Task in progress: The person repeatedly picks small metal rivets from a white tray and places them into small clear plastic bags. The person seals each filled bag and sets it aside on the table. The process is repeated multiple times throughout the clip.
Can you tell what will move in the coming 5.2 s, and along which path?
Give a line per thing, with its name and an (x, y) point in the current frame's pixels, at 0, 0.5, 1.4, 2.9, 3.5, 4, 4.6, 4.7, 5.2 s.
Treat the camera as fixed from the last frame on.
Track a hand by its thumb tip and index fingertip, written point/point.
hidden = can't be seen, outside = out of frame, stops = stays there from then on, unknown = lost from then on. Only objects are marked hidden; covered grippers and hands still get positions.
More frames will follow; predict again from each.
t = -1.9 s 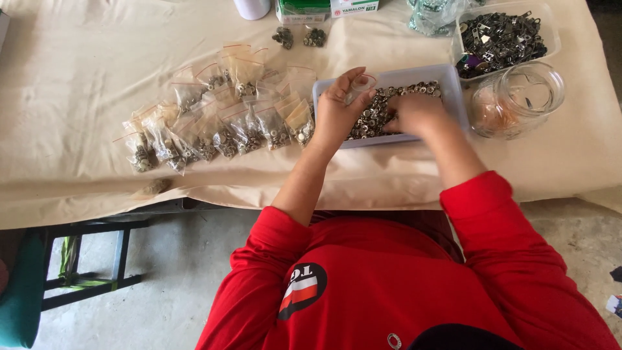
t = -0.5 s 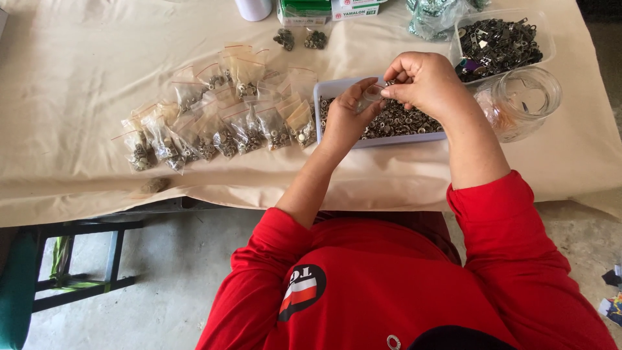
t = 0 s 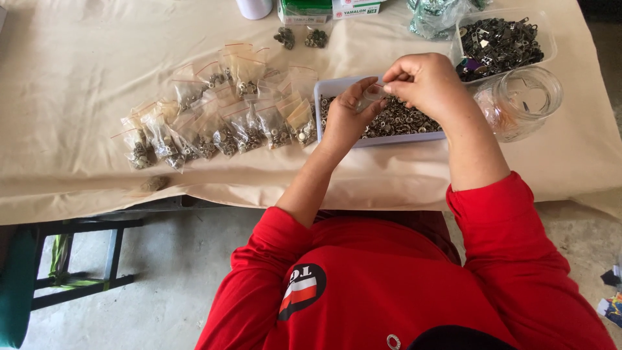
left hand: (385, 103)/(376, 80) (373, 95)/(368, 62) (380, 103)/(385, 103) (373, 110)/(370, 88) (385, 113)/(383, 93) stops
right hand: (386, 89)/(382, 84) (386, 100)/(382, 75) (383, 103)/(390, 79) (387, 125)/(392, 118) (405, 88)/(403, 84) (406, 89)/(401, 81) (397, 103)/(386, 94) stops

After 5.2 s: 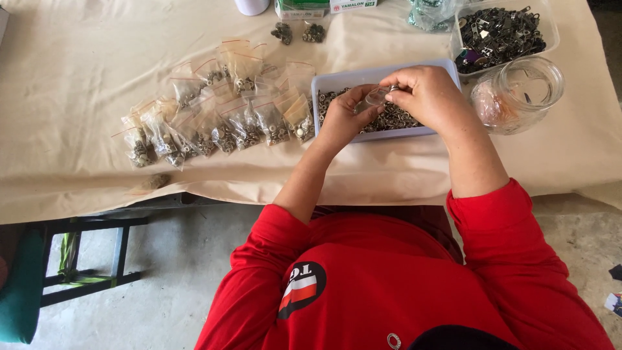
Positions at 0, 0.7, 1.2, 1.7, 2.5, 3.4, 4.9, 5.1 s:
right hand: (391, 95)/(381, 85) (395, 91)/(380, 74) (383, 86)/(382, 82) (388, 120)/(388, 115) (392, 88)/(377, 81) (386, 78)/(383, 75) (383, 85)/(380, 76) (380, 87)/(379, 78)

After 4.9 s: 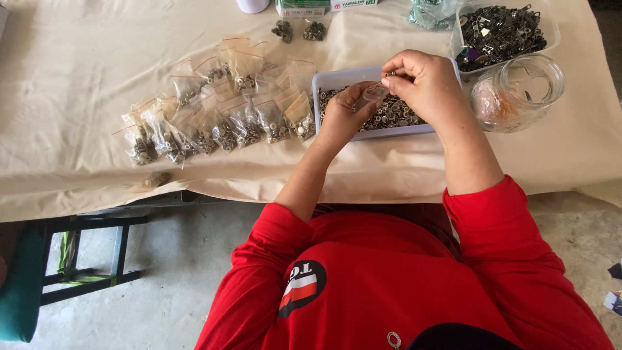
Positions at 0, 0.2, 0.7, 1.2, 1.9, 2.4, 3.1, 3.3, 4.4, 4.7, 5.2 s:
right hand: (384, 82)/(382, 73) (382, 84)/(380, 75) (379, 91)/(377, 78) (382, 116)/(381, 109) (391, 80)/(378, 74) (385, 80)/(384, 75) (398, 85)/(395, 84) (401, 75)/(398, 70) (379, 84)/(370, 79) (380, 75)/(377, 68) (392, 100)/(384, 95)

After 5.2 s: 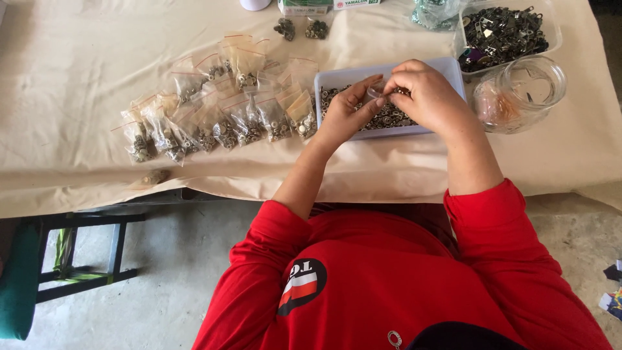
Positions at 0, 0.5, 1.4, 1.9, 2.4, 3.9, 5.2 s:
small clear zip bag: (374, 94) (384, 115) (243, 127) (250, 127) (249, 122) stops
small clear zip bag: hidden hidden hidden hidden hidden (534, 55) (361, 127)
left hand: (382, 102)/(381, 80) (384, 124)/(380, 125) (252, 133)/(233, 109) (258, 137)/(218, 109) (260, 144)/(208, 115) (379, 144)/(354, 91) (361, 122)/(367, 117)
right hand: (395, 98)/(387, 94) (385, 98)/(385, 90) (449, 191)/(449, 174) (438, 202)/(436, 185) (558, 100)/(549, 84) (579, 46)/(569, 50) (584, 88)/(574, 85)

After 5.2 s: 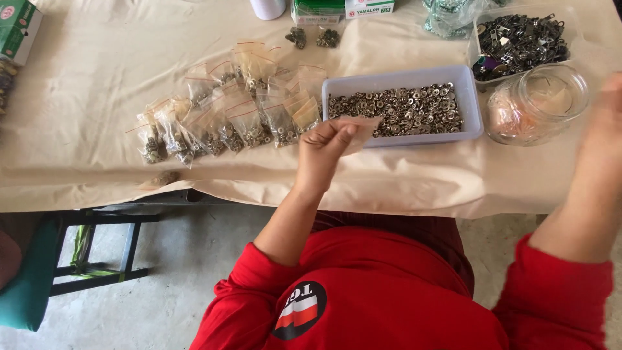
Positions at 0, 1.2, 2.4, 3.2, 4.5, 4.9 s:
small clear zip bag: (358, 132) (392, 152) (363, 215) (356, 86) (377, 98) (378, 98)
left hand: (357, 127)/(364, 122) (392, 155)/(402, 149) (379, 221)/(401, 201) (368, 91)/(357, 65) (384, 111)/(379, 82) (384, 109)/(378, 82)
right hand: (601, 96)/(589, 93) (396, 161)/(394, 153) (390, 216)/(376, 217) (375, 133)/(362, 120) (391, 81)/(387, 79) (399, 81)/(395, 78)

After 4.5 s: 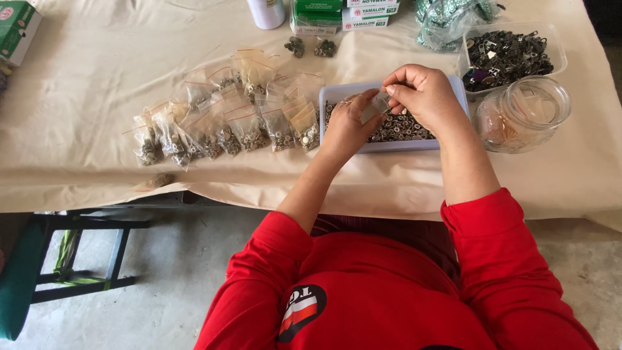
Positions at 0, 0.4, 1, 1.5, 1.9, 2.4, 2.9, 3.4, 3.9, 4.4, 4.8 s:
pinch of small metal rivets: (391, 102) (397, 100) (400, 91) (404, 93) (403, 91) hidden hidden hidden hidden hidden hidden
pinch of small metal rivets: hidden hidden hidden hidden hidden hidden hidden hidden (397, 106) (393, 92) (393, 86)
right hand: (389, 89)/(385, 87) (397, 89)/(394, 86) (392, 98)/(386, 89) (391, 99)/(383, 98) (391, 97)/(385, 93) (392, 96)/(385, 91) (393, 96)/(381, 90) (398, 126)/(391, 107) (405, 117)/(400, 113) (392, 85)/(395, 80) (394, 84)/(397, 78)

